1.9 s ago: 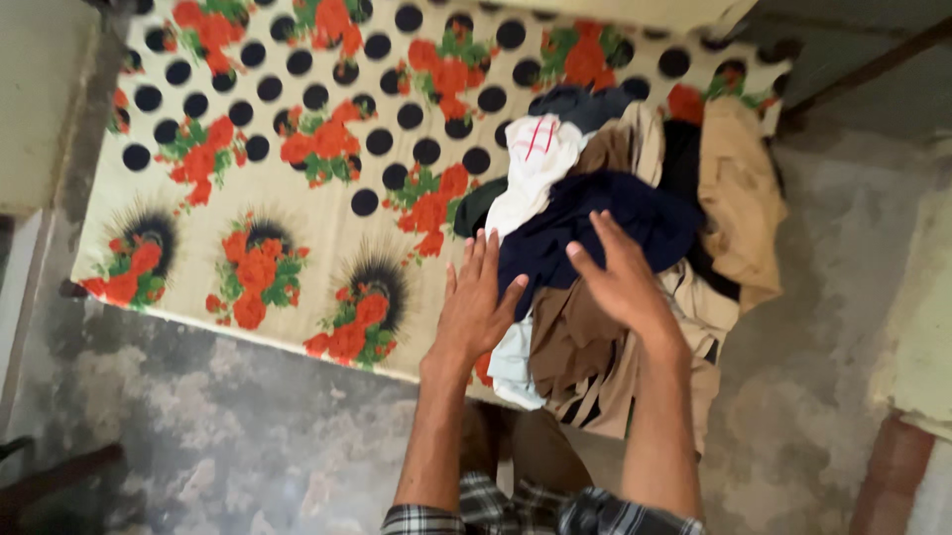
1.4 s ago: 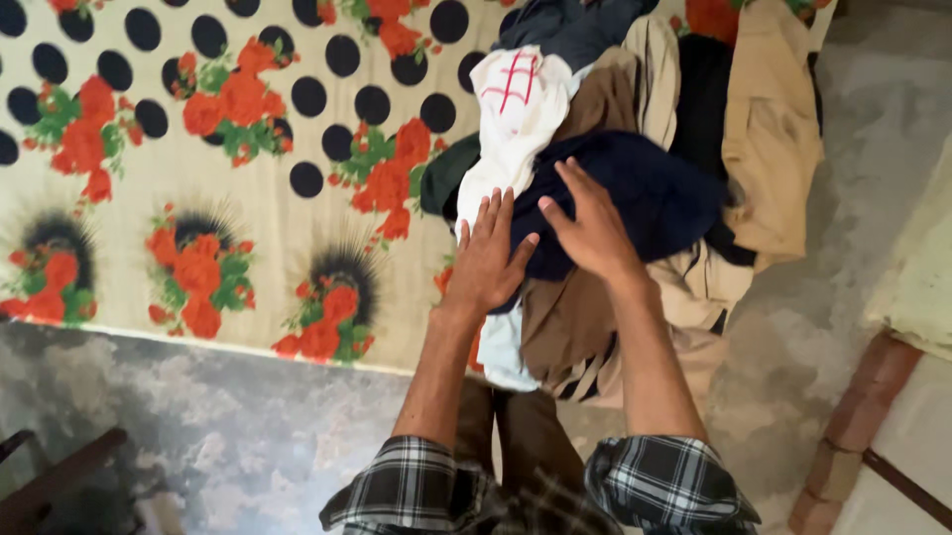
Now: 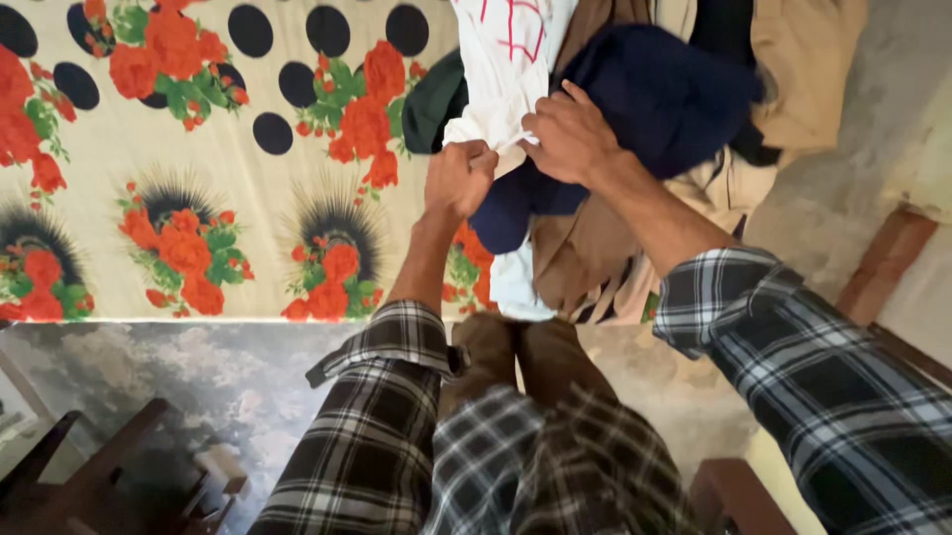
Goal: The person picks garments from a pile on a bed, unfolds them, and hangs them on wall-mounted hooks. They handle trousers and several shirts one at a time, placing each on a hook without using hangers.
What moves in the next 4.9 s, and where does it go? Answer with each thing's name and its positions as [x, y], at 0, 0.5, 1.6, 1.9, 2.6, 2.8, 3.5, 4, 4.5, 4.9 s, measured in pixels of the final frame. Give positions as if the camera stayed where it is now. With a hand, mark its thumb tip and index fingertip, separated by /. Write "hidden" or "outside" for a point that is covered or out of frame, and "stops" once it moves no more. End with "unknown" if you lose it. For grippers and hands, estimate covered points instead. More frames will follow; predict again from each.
plain white T-shirt: [488, 134] [493, 183] [535, 294] [583, 374] outside outside hidden outside outside outside
left hand: [491, 157]/[488, 162] [500, 235]/[482, 226] [517, 349]/[502, 320] [587, 363]/[575, 320] unknown
right hand: [527, 149]/[530, 138] [518, 224]/[527, 214] [535, 381]/[577, 353] [644, 429]/[671, 381] unknown

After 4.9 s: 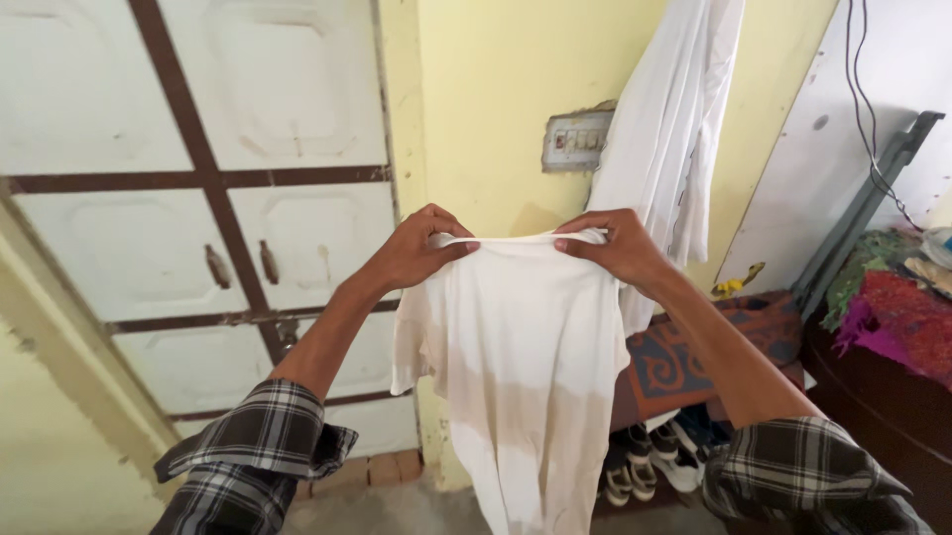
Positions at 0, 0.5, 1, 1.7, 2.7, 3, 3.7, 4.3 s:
plain white T-shirt: [518, 372] [560, 254] [598, 131] [634, 50] [623, 84] [625, 92] [598, 137] [608, 121]
left hand: [474, 245]/[469, 243] [553, 138]/[555, 131] [603, 18]/outside outside outside [626, 19]/outside [610, 97]/[599, 41] [602, 208]/[569, 181]
right hand: [558, 247]/[559, 235] [607, 142]/[603, 137] [651, 23]/outside outside [654, 4]/outside [659, 39]/[677, 4] [645, 108]/[639, 104] [616, 217]/[619, 203]

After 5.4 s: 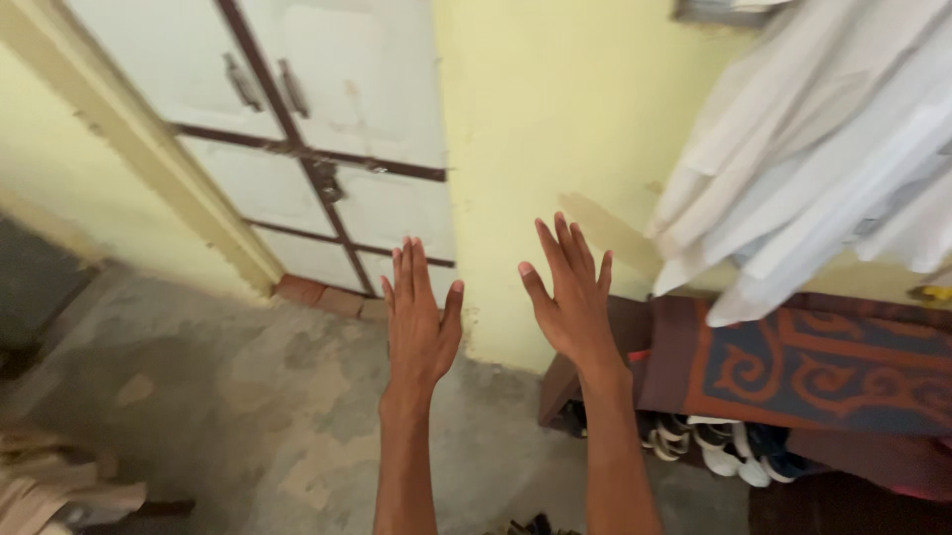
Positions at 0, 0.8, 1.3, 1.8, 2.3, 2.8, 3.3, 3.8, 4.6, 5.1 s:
left hand: [459, 282]/[414, 239] [111, 416]/[23, 402] outside outside outside outside outside outside outside outside
right hand: [523, 267]/[540, 223] [149, 374]/[152, 323] outside outside outside outside outside outside outside outside

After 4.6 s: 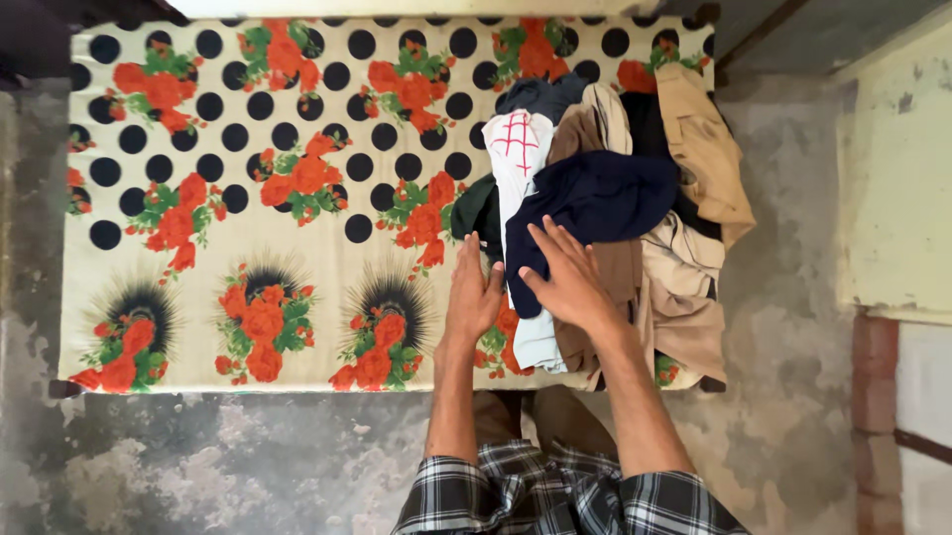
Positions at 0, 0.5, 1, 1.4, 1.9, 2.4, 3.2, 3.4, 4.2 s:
white T-shirt with red web print: [516, 149] [516, 149] [516, 149] [530, 140] [532, 138] [533, 185] [522, 202] [523, 214] [528, 251]
left hand: [500, 266]/[472, 234] [508, 235]/[491, 204] [511, 192]/[497, 167] [516, 162]/[505, 140] [527, 159]/[512, 132] [525, 202]/[521, 196] [504, 244]/[507, 209] [494, 247]/[512, 212] [503, 280]/[503, 272]
right hand: [524, 274]/[534, 225] [511, 230]/[523, 198] [527, 194]/[534, 169] [536, 161]/[547, 143] [533, 156]/[542, 137] [533, 179]/[548, 185] [521, 238]/[521, 232] [517, 245]/[520, 238] [541, 292]/[549, 286]

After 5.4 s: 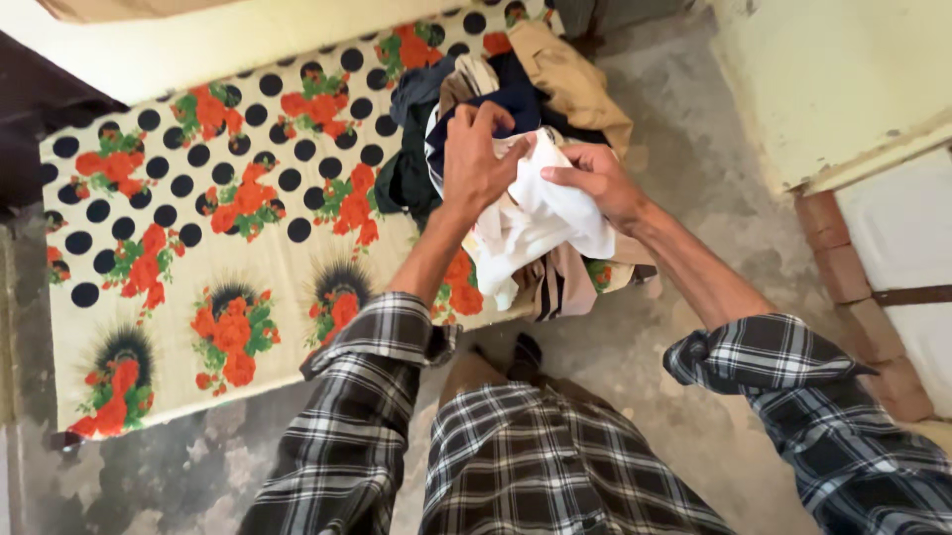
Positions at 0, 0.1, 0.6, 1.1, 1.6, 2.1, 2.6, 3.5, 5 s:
white T-shirt with red web print: [535, 215] [544, 207] [635, 166] [781, 256] outside outside outside outside hidden
left hand: [528, 138]/[506, 127] [536, 132]/[514, 141] [672, 66]/[661, 98] outside/[946, 134] outside outside outside unknown
right hand: [551, 177]/[538, 179] [564, 166]/[552, 156] [836, 14]/[787, 30] outside outside outside outside unknown

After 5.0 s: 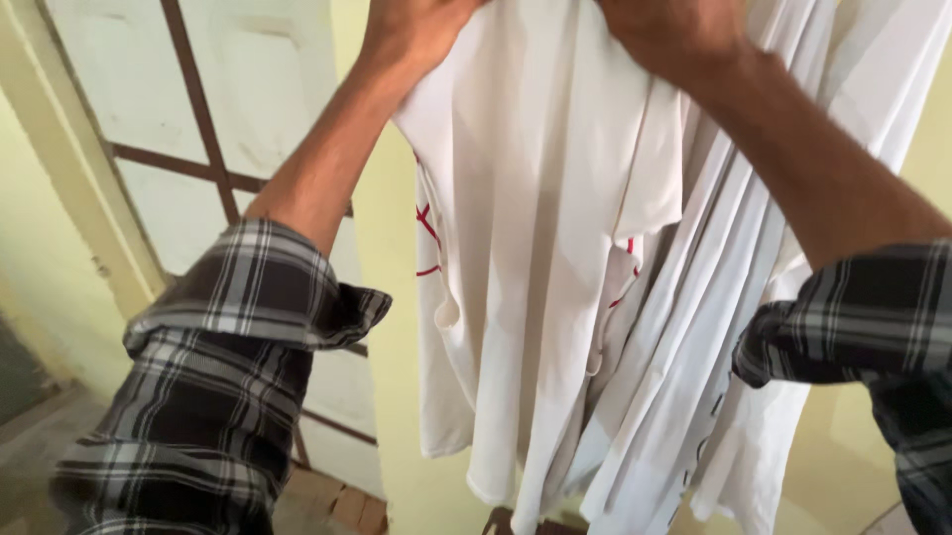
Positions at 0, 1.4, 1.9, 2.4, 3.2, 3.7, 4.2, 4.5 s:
white T-shirt with red web print: [528, 223] [615, 181] [606, 219] [550, 249] [476, 321] stops

